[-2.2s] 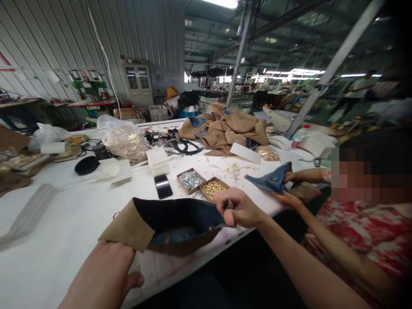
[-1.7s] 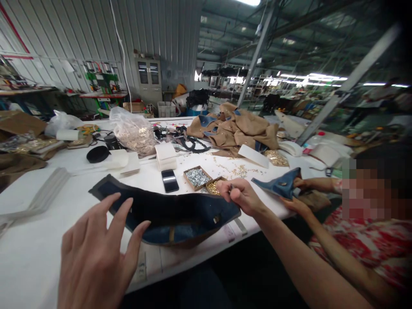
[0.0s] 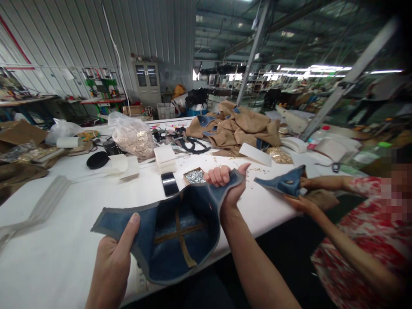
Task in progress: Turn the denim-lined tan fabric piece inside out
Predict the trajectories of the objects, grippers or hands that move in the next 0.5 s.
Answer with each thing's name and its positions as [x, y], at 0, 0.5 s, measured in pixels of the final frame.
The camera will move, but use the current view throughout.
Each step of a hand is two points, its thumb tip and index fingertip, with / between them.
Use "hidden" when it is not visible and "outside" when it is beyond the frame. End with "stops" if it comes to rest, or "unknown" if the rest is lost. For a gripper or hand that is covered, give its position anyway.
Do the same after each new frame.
left hand: [141, 213]/[144, 222] [134, 222]/[130, 241]
right hand: [253, 159]/[229, 182] [242, 169]/[222, 192]

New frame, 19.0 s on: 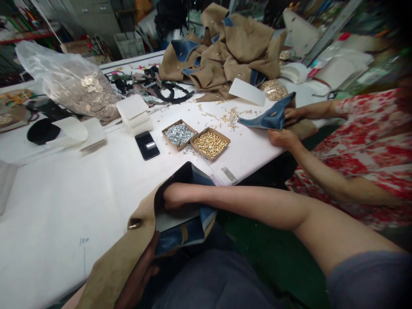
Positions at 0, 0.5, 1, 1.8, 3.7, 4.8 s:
denim-lined tan fabric piece: hidden [163, 228] [164, 233] [155, 235] [168, 216] [163, 228]

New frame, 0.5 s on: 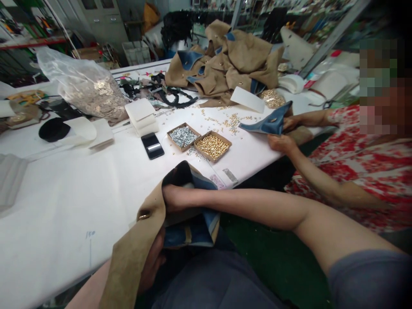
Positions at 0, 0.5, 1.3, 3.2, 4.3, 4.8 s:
denim-lined tan fabric piece: [167, 223] [170, 226] [161, 227] [173, 211] [168, 222] [168, 220]
left hand: [150, 251]/[162, 228] [157, 247]/[168, 235] [118, 268]/[149, 254] [139, 196]/[143, 208] [130, 209]/[120, 209] [141, 214]/[135, 212]

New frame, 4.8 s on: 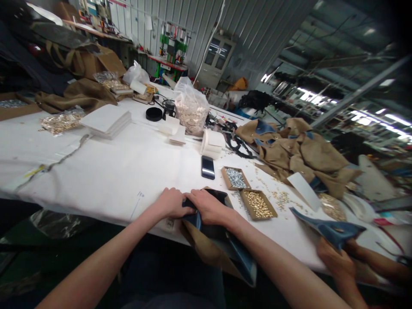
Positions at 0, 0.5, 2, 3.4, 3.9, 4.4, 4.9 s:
denim-lined tan fabric piece: [211, 233] [214, 235] [237, 240] [255, 250] [263, 250] [273, 261] [281, 261]
left hand: [194, 211]/[184, 205] [194, 209]/[187, 208] [234, 271]/[227, 224] [223, 236]/[240, 231] [229, 242]/[247, 234] [242, 246]/[258, 239] [245, 242]/[265, 235]
right hand: [193, 214]/[186, 201] [190, 214]/[188, 208] [234, 220]/[232, 222] [262, 231]/[256, 230] [263, 230]/[250, 223] [262, 242]/[251, 226] [277, 247]/[266, 228]

